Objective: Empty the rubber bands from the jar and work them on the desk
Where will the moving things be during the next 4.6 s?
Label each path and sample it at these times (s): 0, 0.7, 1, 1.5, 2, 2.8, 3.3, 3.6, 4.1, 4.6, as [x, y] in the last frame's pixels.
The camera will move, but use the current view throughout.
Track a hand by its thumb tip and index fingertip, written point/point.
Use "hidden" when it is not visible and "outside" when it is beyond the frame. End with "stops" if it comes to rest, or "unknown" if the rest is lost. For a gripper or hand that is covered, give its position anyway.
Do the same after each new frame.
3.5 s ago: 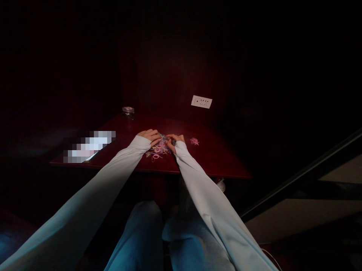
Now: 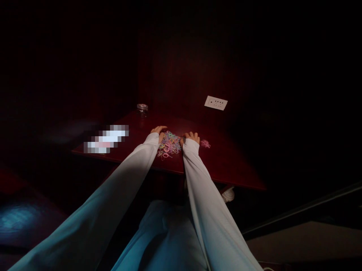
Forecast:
left hand: [161, 133]/[167, 129] [161, 130]/[167, 129] [165, 130]/[168, 131] [165, 130]/[168, 132] [163, 128]/[166, 133] [165, 129]/[168, 135] [166, 133]/[168, 136] stops
right hand: [180, 138]/[181, 137] [178, 139]/[171, 140] [176, 143]/[170, 142] [177, 143]/[170, 144] [175, 144]/[168, 145] [175, 145]/[170, 146] [175, 145]/[171, 139] [177, 144]/[173, 139] [181, 141]/[175, 140] [178, 143]/[176, 141]

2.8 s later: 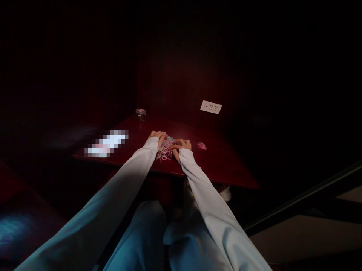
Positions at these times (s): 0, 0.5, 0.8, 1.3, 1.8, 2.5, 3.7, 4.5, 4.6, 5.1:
left hand: [164, 133]/[167, 139] [164, 138]/[167, 140] [164, 140]/[167, 140] [165, 142]/[167, 141] [165, 140]/[167, 139] [153, 125]/[159, 134] [165, 144]/[166, 136] [165, 128]/[164, 128] [169, 130]/[167, 131] [174, 133]/[171, 133]
right hand: [173, 148]/[169, 149] [174, 149]/[169, 143] [175, 147]/[172, 143] [179, 145]/[174, 144] [177, 147]/[174, 145] [159, 157]/[152, 157] [176, 145]/[175, 139] unknown

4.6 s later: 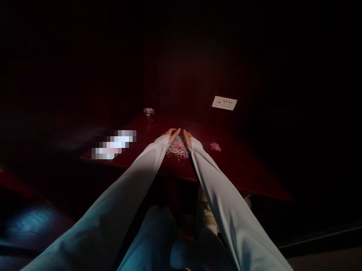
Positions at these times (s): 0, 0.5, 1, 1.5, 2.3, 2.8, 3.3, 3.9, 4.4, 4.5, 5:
left hand: [178, 130]/[176, 130] [184, 133]/[180, 132] [179, 129]/[178, 132] [174, 126]/[176, 133] [172, 130]/[174, 137] [172, 130]/[174, 137] [169, 128]/[174, 136] [178, 146]/[183, 143] [169, 138]/[172, 143] [168, 137]/[171, 140] [172, 143]/[172, 140]
right hand: [182, 130]/[180, 131] [178, 138]/[179, 132] [186, 132]/[184, 131] [191, 137]/[187, 137] [179, 147]/[175, 141] [196, 138]/[193, 134] [184, 130]/[179, 136] [188, 147]/[184, 145] [186, 150]/[180, 150] [188, 149]/[182, 149] [182, 153]/[177, 148]

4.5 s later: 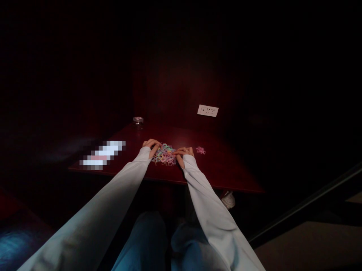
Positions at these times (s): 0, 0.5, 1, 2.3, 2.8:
right hand: [176, 154]/[170, 154] [170, 158]/[165, 153] [170, 158]/[164, 154] [176, 145]/[171, 150] [177, 146]/[170, 149]

